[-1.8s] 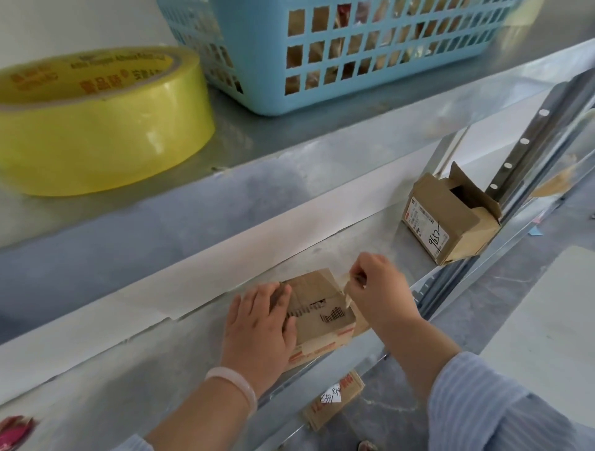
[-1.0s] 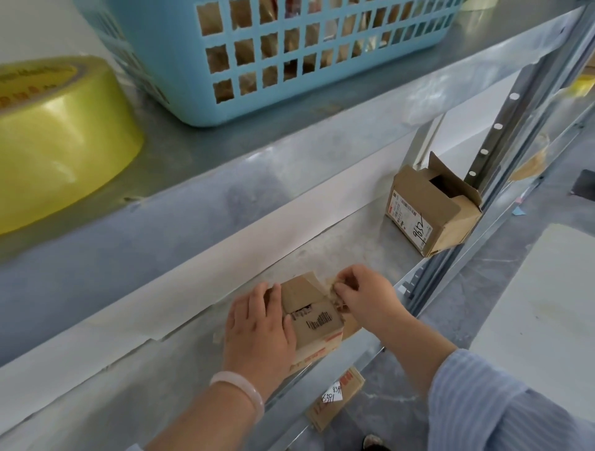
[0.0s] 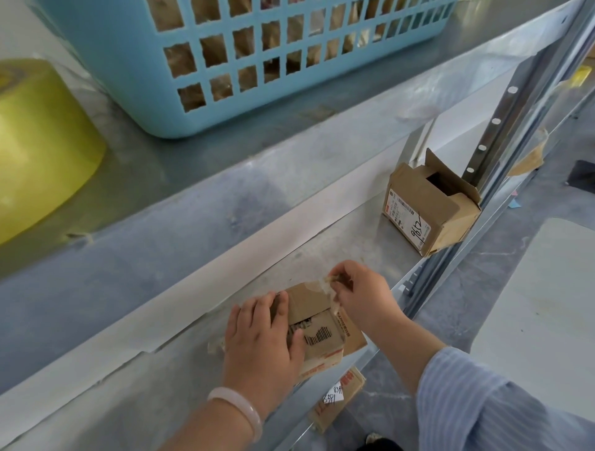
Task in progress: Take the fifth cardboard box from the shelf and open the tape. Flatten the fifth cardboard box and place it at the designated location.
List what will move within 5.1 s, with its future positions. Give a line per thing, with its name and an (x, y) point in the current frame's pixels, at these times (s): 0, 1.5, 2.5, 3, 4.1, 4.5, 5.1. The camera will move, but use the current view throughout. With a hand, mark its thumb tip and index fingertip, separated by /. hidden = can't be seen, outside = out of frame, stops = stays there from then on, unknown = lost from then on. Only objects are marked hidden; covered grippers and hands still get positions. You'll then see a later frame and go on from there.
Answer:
cardboard box with red stripe: (309, 330) (310, 337) (316, 341) (314, 340) (295, 331) (306, 335) (302, 337)
brownish strip of used tape: (327, 285) (335, 305) (342, 300) (361, 271) (367, 266) stops
crumpled clear tape scrap: (216, 347) (216, 347) (216, 347) (216, 347) (215, 347) outside outside
left hand: (298, 331)/(280, 302) (302, 334)/(286, 300) (304, 341)/(293, 302) (304, 337)/(291, 301) (236, 361)/(247, 353) (282, 362)/(286, 342) (311, 344)/(245, 321)
right hand: (335, 281)/(329, 278) (337, 322)/(334, 303) (339, 293)/(332, 297) (367, 253)/(361, 252) (334, 299)/(327, 296) (342, 308)/(326, 321) (309, 347)/(308, 290)

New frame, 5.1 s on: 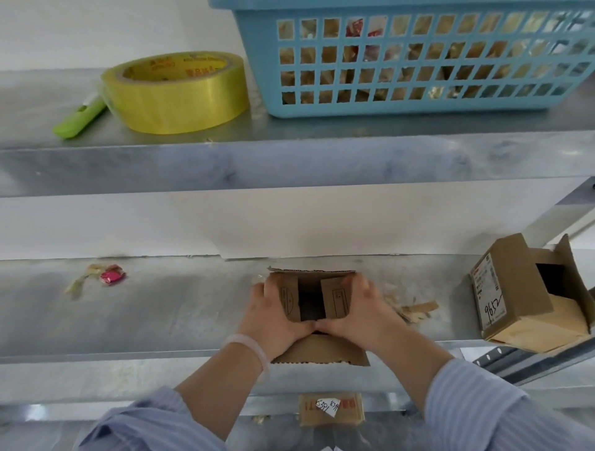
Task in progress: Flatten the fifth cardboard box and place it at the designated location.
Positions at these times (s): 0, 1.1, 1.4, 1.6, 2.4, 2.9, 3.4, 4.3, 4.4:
cardboard box with red stripe: (314, 313) (335, 313) (311, 316) (304, 319) (287, 303) stops
left hand: (317, 322)/(283, 274) (294, 359)/(310, 323) (300, 342)/(295, 305) (301, 344)/(292, 299) (291, 309)/(278, 267) (291, 320)/(284, 279) (289, 317)/(282, 272) (284, 315)/(275, 276) (283, 324)/(273, 277)
right hand: (313, 321)/(342, 285) (365, 312)/(362, 307) (337, 317)/(345, 305) (332, 322)/(336, 282) (295, 301)/(308, 266) (293, 309)/(305, 278) (293, 298)/(304, 267) (298, 309)/(309, 277) (295, 314)/(310, 276)

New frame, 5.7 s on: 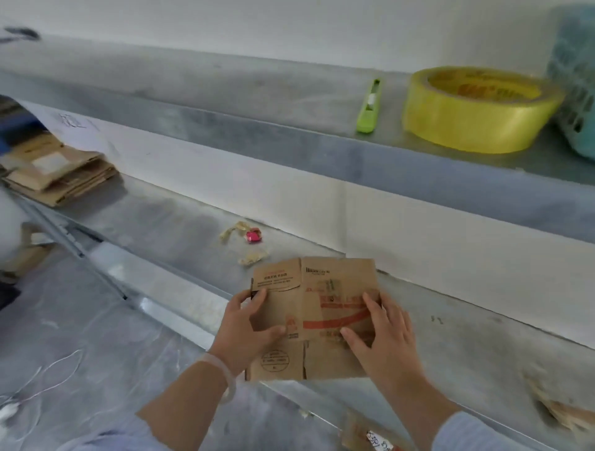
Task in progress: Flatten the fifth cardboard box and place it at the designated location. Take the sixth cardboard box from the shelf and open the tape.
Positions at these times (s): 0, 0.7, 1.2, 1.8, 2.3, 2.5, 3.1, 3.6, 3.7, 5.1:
cardboard box with red stripe: (314, 318) (27, 259) (5, 194) (18, 155) (37, 163) (33, 161) (0, 148) hidden hidden hidden
left hand: (284, 326)/(264, 286) (23, 267)/(9, 235) (3, 201)/outside (23, 162)/(22, 145) (53, 169)/(61, 160) (53, 167)/(61, 158) (59, 174)/(78, 158) (90, 284)/(127, 256) (103, 314)/(143, 282) outside
right hand: (344, 327)/(367, 292) (96, 272)/(118, 243) (64, 210)/(76, 192) (61, 176)/(82, 163) (61, 186)/(87, 172) (60, 184)/(86, 170) (59, 190)/(88, 170) (65, 330)/(99, 320) (71, 368)/(105, 373) outside

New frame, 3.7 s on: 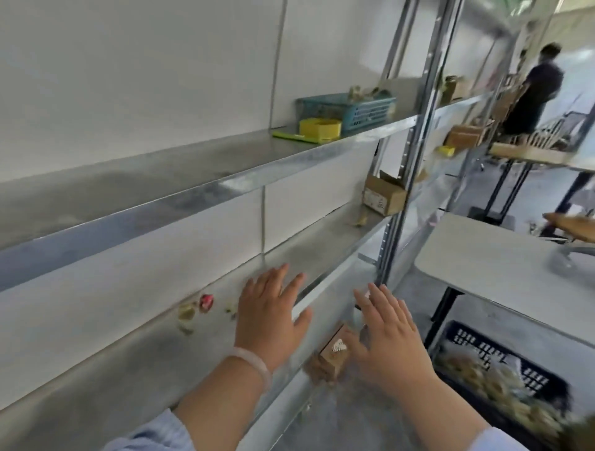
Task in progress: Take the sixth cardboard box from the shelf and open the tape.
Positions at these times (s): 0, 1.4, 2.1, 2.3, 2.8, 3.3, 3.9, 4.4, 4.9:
cardboard box with white 9652 label: (384, 194) (384, 194) (380, 196) (381, 192) (361, 189) (325, 216) (313, 233) stops
clear sealing tape strip: hidden hidden hidden hidden hidden (316, 199) (300, 235) stops
left hand: (310, 311)/(300, 278) (392, 193)/(383, 182) (386, 188)/(373, 188) (385, 179)/(373, 185) (357, 189)/(357, 191) (323, 207)/(314, 205) (306, 247)/(305, 244) (304, 242)/(300, 242) (301, 248)/(304, 247)
right hand: (342, 326)/(358, 281) (402, 194)/(408, 182) (390, 194)/(389, 194) (387, 191)/(388, 192) (370, 189)/(372, 178) (339, 223)/(326, 201) (320, 238)/(306, 229) stops

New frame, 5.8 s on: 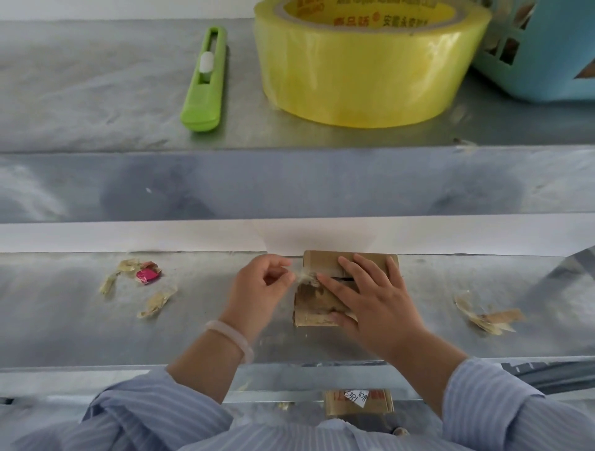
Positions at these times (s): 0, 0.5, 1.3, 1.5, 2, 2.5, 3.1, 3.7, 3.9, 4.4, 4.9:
cardboard box with white 9652 label: (346, 289) (347, 297) (343, 310) (343, 309) (342, 309) (342, 309) (337, 310) (339, 298) (338, 293) stops
clear sealing tape strip: (301, 277) (309, 286) (306, 298) (306, 300) (305, 304) (297, 295) (311, 305) (382, 294) (379, 304) (379, 309) (385, 299)
left hand: (292, 275)/(293, 265) (300, 279)/(302, 284) (305, 273)/(308, 275) (303, 277)/(304, 277) (305, 267)/(301, 276) (272, 274)/(279, 277) (302, 297)/(306, 292) (326, 292)/(336, 268) (360, 298)/(359, 260) (359, 295)/(356, 261) (356, 293)/(357, 261)
right hand: (330, 313)/(324, 277) (333, 322)/(327, 291) (340, 312)/(333, 285) (341, 312)/(333, 282) (339, 311)/(328, 281) (338, 310)/(328, 279) (326, 304)/(327, 267) (382, 293)/(376, 298) (384, 308)/(375, 305) (376, 316)/(383, 318) (391, 300)/(392, 308)

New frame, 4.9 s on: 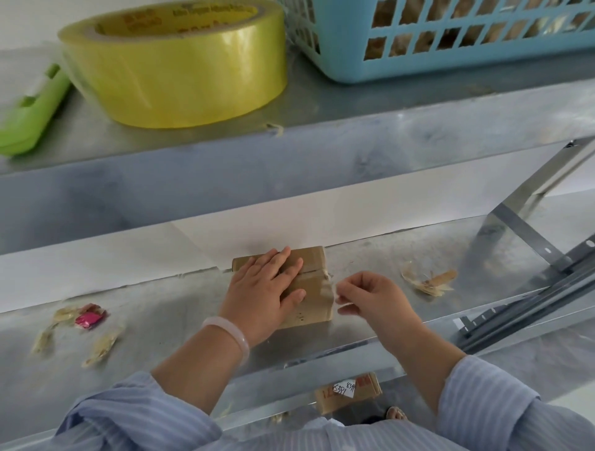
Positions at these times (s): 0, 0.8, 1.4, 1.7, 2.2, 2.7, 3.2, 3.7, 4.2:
cardboard box with white 9652 label: (284, 289) (284, 297) (285, 300) (285, 301) (282, 303) (282, 301) (285, 294) stops
clear sealing tape strip: (331, 286) (334, 292) (332, 297) (334, 301) (331, 307) (329, 297) (338, 283) (324, 285) (327, 275)
left hand: (301, 287)/(300, 256) (298, 305)/(305, 271) (295, 310)/(305, 277) (292, 308)/(304, 281) (288, 298)/(301, 283) (290, 295)/(300, 279) (296, 286)/(302, 272) (297, 289)/(301, 276) (300, 289)/(303, 266)
right hand: (337, 286)/(338, 293) (339, 292)/(324, 274) (336, 271)/(329, 274) (325, 270)/(314, 273) (323, 275)/(323, 279) (332, 262)/(332, 271) (344, 266)/(340, 272) (320, 281)/(331, 278) (325, 271)/(330, 269)

